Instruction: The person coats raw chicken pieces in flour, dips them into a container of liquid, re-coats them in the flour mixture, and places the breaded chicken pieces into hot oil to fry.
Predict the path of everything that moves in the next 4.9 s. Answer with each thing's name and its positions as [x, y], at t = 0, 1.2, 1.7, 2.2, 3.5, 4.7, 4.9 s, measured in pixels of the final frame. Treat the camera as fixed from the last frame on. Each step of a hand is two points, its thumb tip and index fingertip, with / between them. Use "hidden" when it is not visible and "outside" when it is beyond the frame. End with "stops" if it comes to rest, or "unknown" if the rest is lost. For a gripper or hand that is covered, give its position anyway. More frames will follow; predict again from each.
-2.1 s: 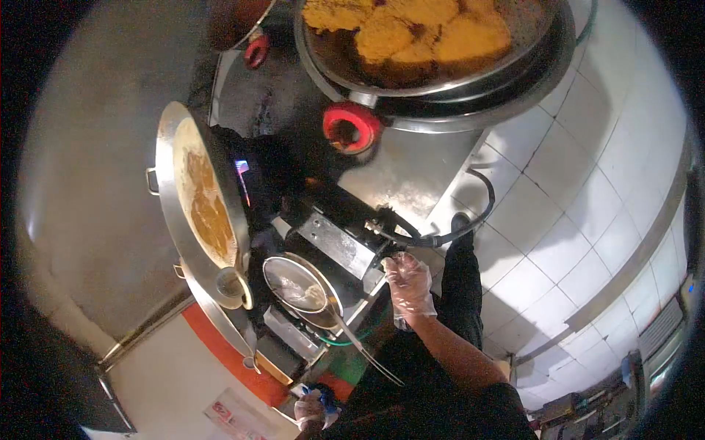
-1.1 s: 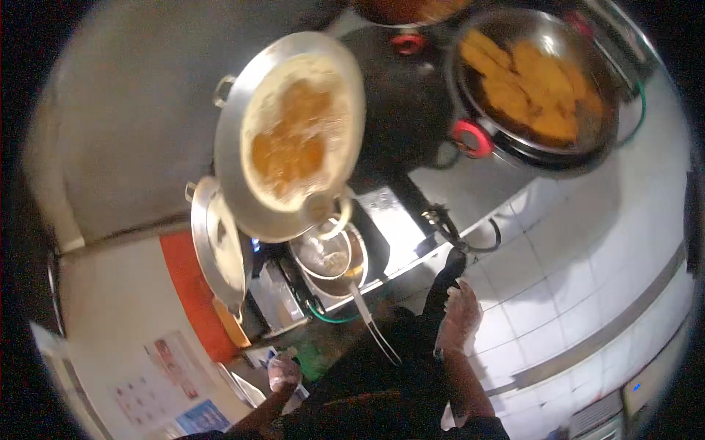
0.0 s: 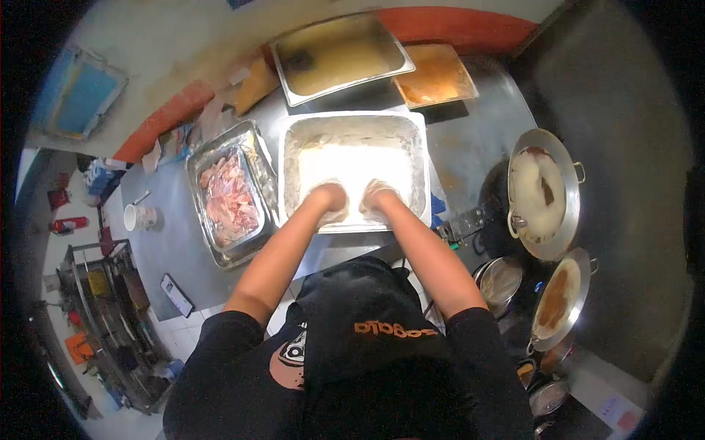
flour-coated chicken piece: hidden hidden hidden hidden [357, 158] [578, 315] [579, 304]
left hand: [330, 200]/[329, 200] [331, 166]/[330, 164] [346, 168]/[348, 169] [353, 169]/[352, 171] [336, 166]/[335, 150] [580, 313]/[584, 306] [581, 305]/[582, 303]
right hand: [365, 210]/[370, 203] [372, 170]/[380, 167] [373, 162]/[378, 163] [379, 170]/[383, 173] [589, 302]/[588, 295] [539, 403]/[543, 400] [476, 424]/[477, 421]

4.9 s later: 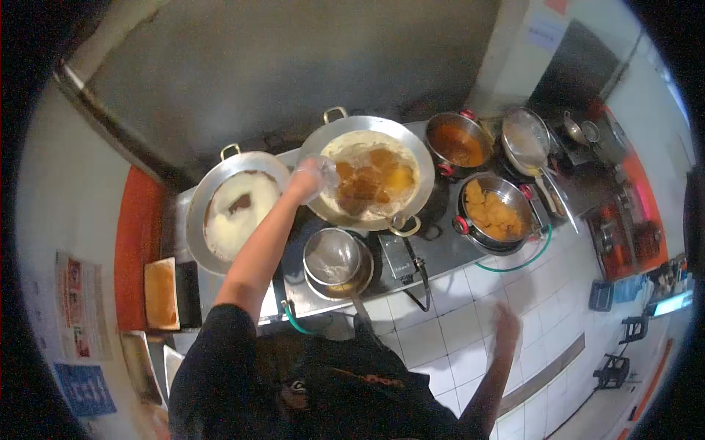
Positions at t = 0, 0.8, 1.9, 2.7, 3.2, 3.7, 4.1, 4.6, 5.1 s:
flour-coated chicken piece: hidden hidden hidden hidden hidden hidden [177, 372] [265, 238] [406, 190]
flour-coated chicken piece: hidden hidden hidden hidden hidden hidden [185, 420] [170, 402] [182, 329]
left hand: [326, 173]/[328, 168] [229, 218]/[233, 210] [214, 399]/[213, 395] [197, 399]/[201, 399] [194, 403]/[198, 402] [198, 401]/[199, 399] [185, 420]/[183, 419] [171, 412]/[165, 406] [178, 339]/[178, 332]
right hand: [499, 312]/[499, 306] [427, 280]/[424, 266] [213, 373]/[213, 368] [191, 392]/[192, 389] [187, 393]/[189, 391] [193, 387]/[192, 387] [175, 368]/[172, 361] [265, 239]/[265, 219] [410, 179]/[407, 178]

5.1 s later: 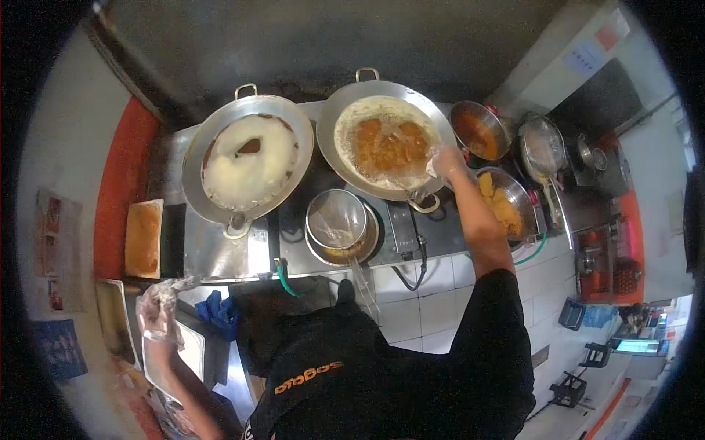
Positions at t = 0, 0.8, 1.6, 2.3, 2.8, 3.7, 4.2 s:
flour-coated chicken piece: [174, 287] [348, 159] hidden hidden hidden hidden hidden
left hand: [169, 300]/[168, 290] [345, 153]/[340, 150] [357, 103]/[352, 103] [131, 342]/[130, 318] [159, 369]/[156, 360] [167, 370]/[168, 366] [163, 373]/[166, 370]
right hand: [440, 157]/[436, 155] [519, 244]/[520, 233] [515, 321]/[514, 314] [172, 311]/[167, 306] [138, 361]/[150, 371] [139, 365]/[149, 374] [130, 356]/[140, 363]

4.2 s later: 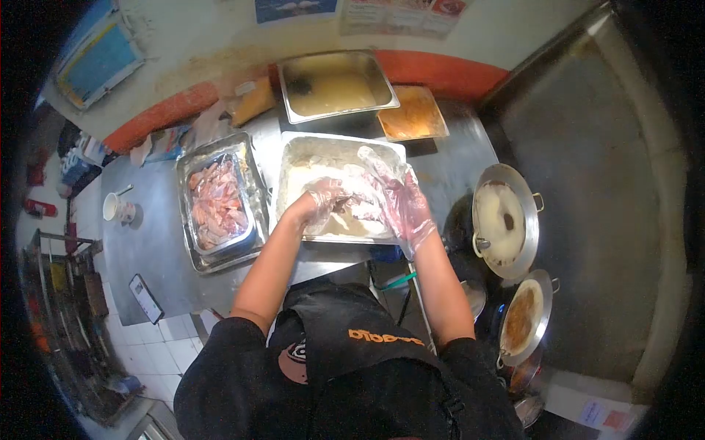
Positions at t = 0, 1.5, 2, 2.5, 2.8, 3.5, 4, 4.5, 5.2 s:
left hand: [349, 191]/[352, 195] [346, 206]/[348, 189] [350, 213]/[351, 196] [340, 207]/[341, 189] [331, 194]/[331, 190] [346, 179]/[344, 176] [330, 172]/[332, 163] [313, 150]/[349, 171] [308, 164]/[336, 169]
right hand: [413, 170]/[373, 165] [402, 171]/[366, 172] [380, 180]/[355, 183] [375, 187]/[359, 174] [372, 185]/[353, 176] [355, 187]/[347, 191] [377, 204]/[374, 191] [368, 172]/[362, 156] [348, 187]/[346, 178]

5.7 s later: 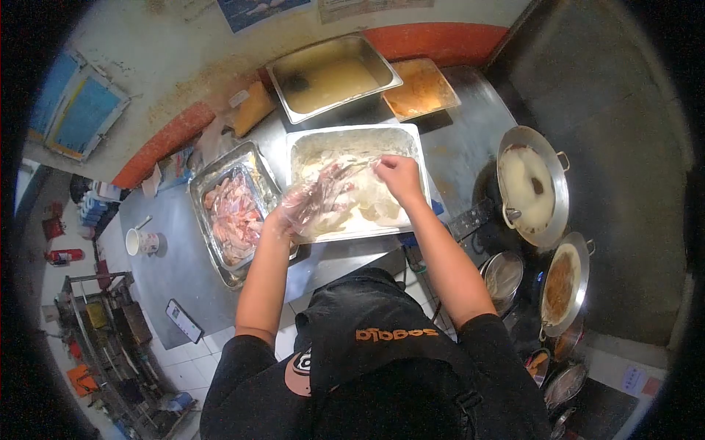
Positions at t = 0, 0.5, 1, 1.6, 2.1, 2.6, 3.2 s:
left hand: [313, 177]/[341, 164] [311, 174]/[338, 160] [306, 172]/[334, 158] [303, 166]/[334, 154] [343, 186]/[350, 185] [356, 211]/[351, 198] [345, 231]/[336, 218]
right hand: [369, 169]/[370, 167] [362, 187]/[361, 184] [361, 179]/[360, 180] [365, 187]/[363, 184] [363, 189]/[359, 180] [389, 165]/[388, 159] [393, 218]/[386, 206]

